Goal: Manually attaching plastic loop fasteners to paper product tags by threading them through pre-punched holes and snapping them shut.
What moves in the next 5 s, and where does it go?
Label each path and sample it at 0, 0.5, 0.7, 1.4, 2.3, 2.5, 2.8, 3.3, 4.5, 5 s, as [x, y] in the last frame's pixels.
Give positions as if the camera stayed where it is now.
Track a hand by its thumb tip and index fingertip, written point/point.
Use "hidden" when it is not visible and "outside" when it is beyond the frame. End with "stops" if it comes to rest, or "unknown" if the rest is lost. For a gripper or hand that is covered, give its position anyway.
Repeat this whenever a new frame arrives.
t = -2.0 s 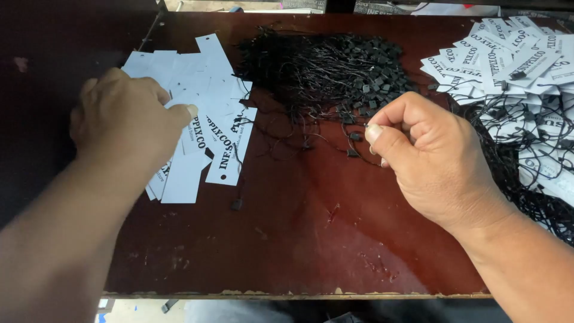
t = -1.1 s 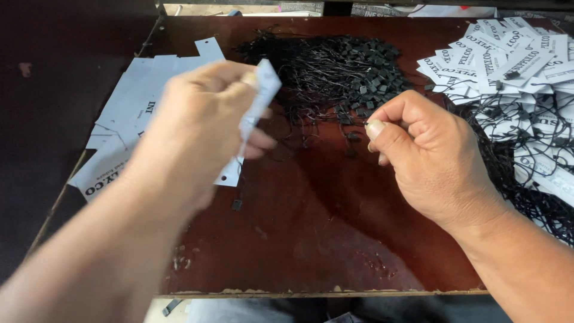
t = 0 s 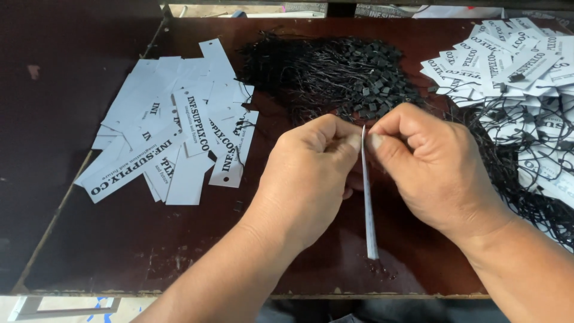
white printed paper tag: [369, 196] [365, 196] [388, 194] [405, 88] [527, 42] [537, 72] [523, 75] stops
black string loop fastener: [366, 135] [367, 134] [361, 131] [357, 138] [485, 98] [513, 84] [501, 83] stops
black string loop fastener: hidden hidden hidden hidden hidden [355, 143] [355, 143] [355, 141] [407, 119] [359, 137]
left hand: [356, 138]/[368, 154] [348, 135]/[347, 149] [348, 133]/[343, 151] [312, 119]/[321, 130] [312, 149]/[324, 160] [290, 122]/[298, 140] [313, 126]/[319, 136] [319, 130]/[316, 145] [324, 117]/[328, 121] [354, 132]/[341, 143]
right hand: [377, 139]/[376, 151] [370, 141]/[364, 144] [367, 144]/[358, 139] [366, 136]/[361, 123] [499, 82]/[525, 35] [560, 51]/[549, 85] [377, 136]/[373, 124] [372, 142]/[368, 123] [437, 109]/[430, 97] [361, 143]/[361, 139]

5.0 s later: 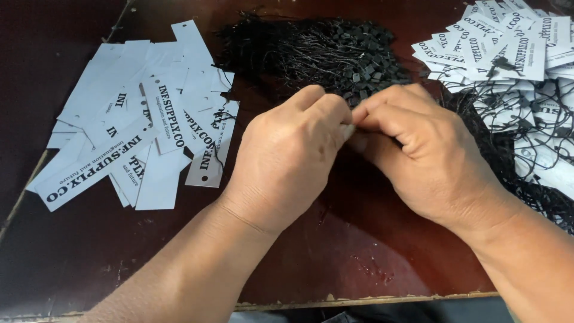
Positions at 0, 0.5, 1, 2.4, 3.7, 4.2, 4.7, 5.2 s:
white printed paper tag: [167, 114] [167, 114] [167, 114] [167, 114] hidden [170, 118] [174, 122] [202, 106]
black string loop fastener: [352, 127] [370, 121] [399, 106] [378, 118] [386, 145] [386, 146] [387, 146] [381, 149]
white printed paper tag: [90, 167] [90, 167] [90, 167] [90, 167] [90, 167] [111, 157] [127, 150] [117, 155]
left hand: [345, 121]/[331, 133] [358, 134]/[376, 87] [332, 122]/[331, 129] [307, 104]/[322, 110] [214, 86]/[202, 78] [190, 106]/[142, 112] [188, 106]/[159, 86] [200, 68]/[184, 89]
right hand: [353, 134]/[353, 129] [383, 122]/[373, 125] [439, 85]/[423, 98] [425, 97]/[408, 106] [391, 107]/[389, 121] [389, 110]/[388, 124] [387, 110]/[386, 126] [380, 117]/[384, 129]

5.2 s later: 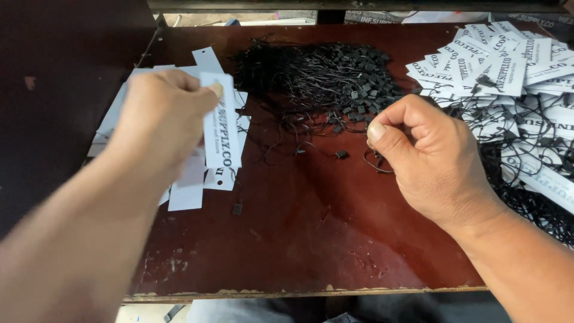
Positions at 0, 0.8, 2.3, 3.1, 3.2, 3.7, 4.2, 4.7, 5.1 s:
white printed paper tag: [220, 121] [363, 179] [381, 83] [473, 50] [513, 43] [515, 65] stops
black string loop fastener: [374, 157] [375, 133] [360, 144] [457, 96] [481, 99] [500, 79] stops
white printed paper tag: [146, 164] [131, 171] stops
left hand: [217, 89]/[204, 107] [362, 143]/[374, 144] [330, 123]/[339, 135] [321, 131]/[324, 150] [314, 125]/[315, 144] [293, 117]/[298, 125] [306, 137]/[307, 146] [304, 138]/[307, 146] [305, 138]/[312, 137]
right hand: [375, 129]/[379, 140] [380, 129]/[380, 133] [367, 137]/[371, 129] [471, 87]/[476, 81] [505, 76]/[524, 53] [378, 131]/[371, 113] [375, 146]/[372, 149] [384, 132]/[386, 143] [367, 138]/[353, 117]

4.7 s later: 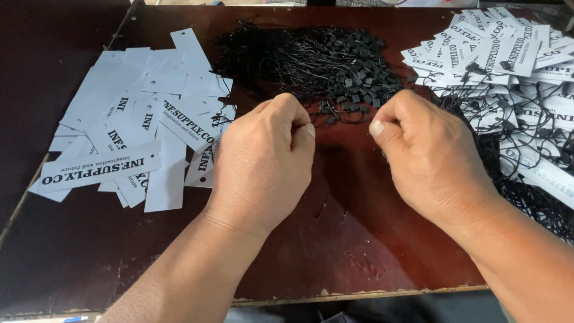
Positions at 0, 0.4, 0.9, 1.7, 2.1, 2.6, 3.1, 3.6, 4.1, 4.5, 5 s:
black string loop fastener: hidden hidden [338, 136] [353, 117] [393, 106] [339, 112] [342, 112] [345, 115] [361, 141] stops
left hand: [296, 130]/[299, 139] [296, 130]/[305, 129] [298, 131]/[306, 134] [333, 123]/[336, 125] [263, 92]/[270, 99] [332, 115]/[330, 101] [337, 110]/[331, 108] [350, 111]/[339, 100] [160, 97]/[121, 96] [157, 117]/[140, 99] [152, 127]/[140, 95]
right hand: [381, 123]/[383, 136] [362, 130]/[348, 107] [344, 134]/[352, 137] [364, 116]/[370, 108] [436, 82]/[422, 75] [367, 129]/[358, 79] [340, 134]/[347, 111] [348, 137]/[353, 138] [364, 115]/[365, 123] stops

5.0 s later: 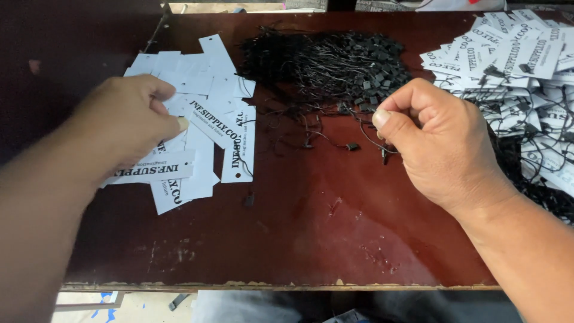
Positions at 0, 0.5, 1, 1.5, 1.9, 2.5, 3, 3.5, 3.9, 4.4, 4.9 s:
white printed paper tag: hidden hidden [151, 55] [258, 62] [350, 109] [348, 124] [371, 158] [431, 156] [413, 162] [397, 174] [412, 62]
black string loop fastener: [377, 144] [377, 143] [377, 142] [378, 140] [379, 136] [381, 130] [390, 141] [376, 115] [374, 112] [369, 109] [366, 111]
left hand: [182, 125]/[172, 96] [173, 94]/[137, 91] [144, 20]/[150, 49] [243, 78]/[245, 67] [327, 81]/[313, 84] [336, 83]/[351, 84] [368, 117]/[387, 115] [366, 113]/[362, 127] [366, 112]/[366, 128] [355, 110]/[350, 134] [320, 91]/[327, 106]
right hand: [381, 117]/[381, 125] [382, 117]/[382, 125] [382, 114]/[384, 122] [376, 111]/[384, 122] [380, 114]/[384, 125] [382, 114]/[385, 127] [386, 108]/[388, 114] [378, 126]/[372, 124] [381, 132]/[371, 132] [362, 127]/[369, 133] [395, 100]/[396, 113]

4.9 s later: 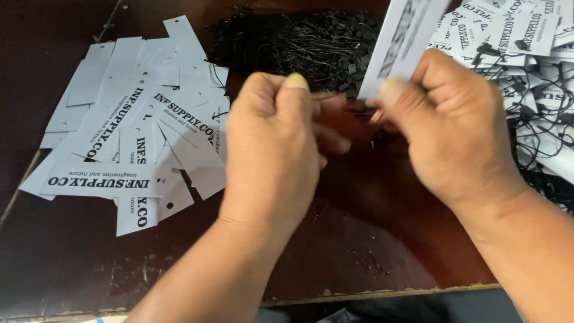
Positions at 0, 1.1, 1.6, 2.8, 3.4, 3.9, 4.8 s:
white printed paper tag: [402, 40] [529, 20] stops
black string loop fastener: [350, 100] [518, 46] stops
black string loop fastener: hidden [335, 141] [322, 138] [345, 134] [353, 111] [362, 117] [352, 120]
left hand: [297, 79]/[306, 95] [291, 116]/[301, 122] [277, 105]/[279, 97] [314, 124]/[322, 129] [306, 123]/[315, 127] [315, 126]/[327, 109] [158, 90]/[131, 105]

